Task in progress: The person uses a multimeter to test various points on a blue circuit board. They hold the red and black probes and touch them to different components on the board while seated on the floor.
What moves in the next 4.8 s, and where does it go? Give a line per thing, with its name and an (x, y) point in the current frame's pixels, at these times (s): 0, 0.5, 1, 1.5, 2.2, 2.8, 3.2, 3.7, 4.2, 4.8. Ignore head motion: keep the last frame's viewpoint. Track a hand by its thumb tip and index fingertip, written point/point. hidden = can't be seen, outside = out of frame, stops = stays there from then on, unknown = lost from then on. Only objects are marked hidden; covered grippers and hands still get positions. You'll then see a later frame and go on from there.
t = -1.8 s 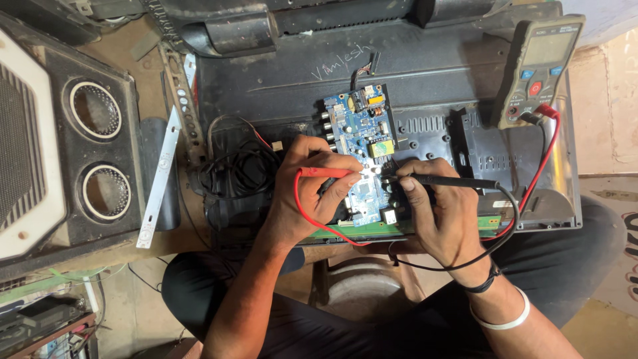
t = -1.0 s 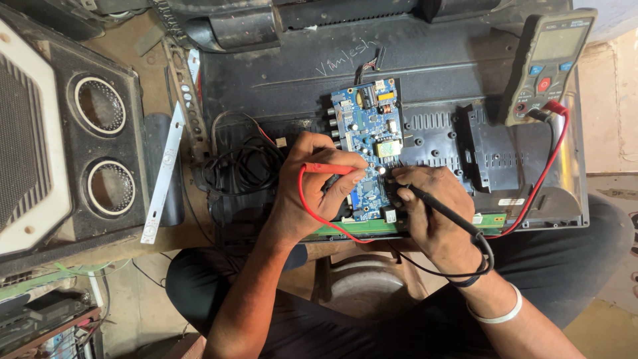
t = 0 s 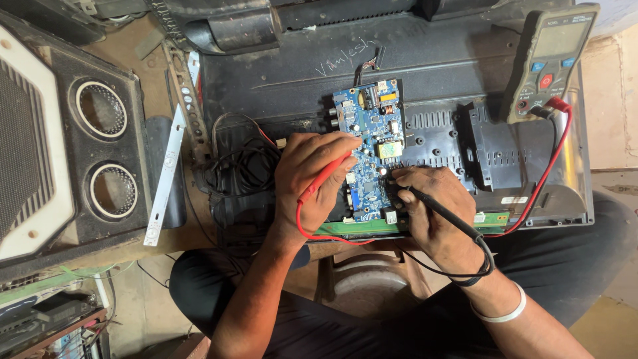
left hand: (355, 157)/(356, 141) (354, 155)/(355, 139) (351, 155)/(354, 137) (353, 156)/(356, 138) (356, 157)/(355, 139) (356, 158)/(356, 138) (336, 152)/(336, 117) (339, 155)/(339, 130) (344, 156)/(345, 135) (344, 156)/(345, 134)

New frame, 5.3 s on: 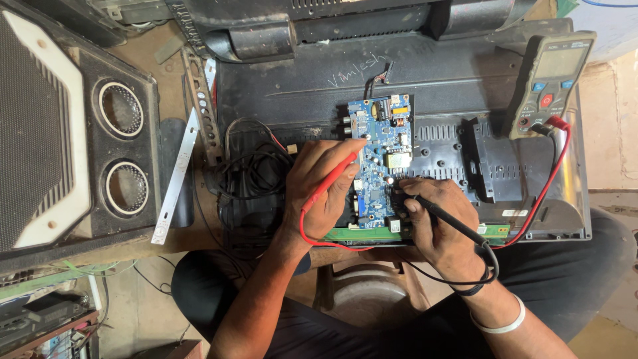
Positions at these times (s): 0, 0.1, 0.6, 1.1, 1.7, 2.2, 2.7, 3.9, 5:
red multimeter probe: (331, 177) (336, 179) (341, 181) (335, 177) (339, 180) (338, 178) (339, 180) (333, 177) (307, 161)
left hand: (359, 164)/(361, 141) (363, 168)/(365, 144) (368, 173)/(371, 150) (362, 166)/(364, 145) (364, 167)/(367, 145) (362, 168)/(365, 146) (367, 170)/(368, 147) (358, 163)/(360, 143) (345, 162)/(349, 153)

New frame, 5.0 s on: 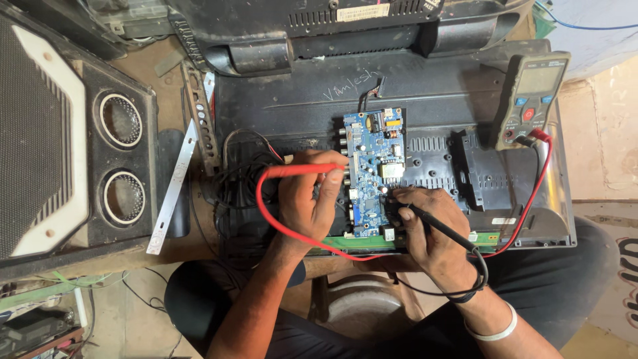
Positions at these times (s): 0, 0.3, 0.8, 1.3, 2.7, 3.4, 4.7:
red multimeter probe: (304, 170) (322, 182) (335, 186) (337, 189) (313, 172) (320, 176) (327, 179)
black multimeter probe: (441, 226) (442, 227) (440, 227) (440, 229) (442, 227) (445, 225) (443, 241)
left hand: (341, 170)/(345, 162) (347, 171)/(352, 152) (359, 177)/(361, 155) (359, 176)/(362, 154) (345, 168)/(345, 156) stops

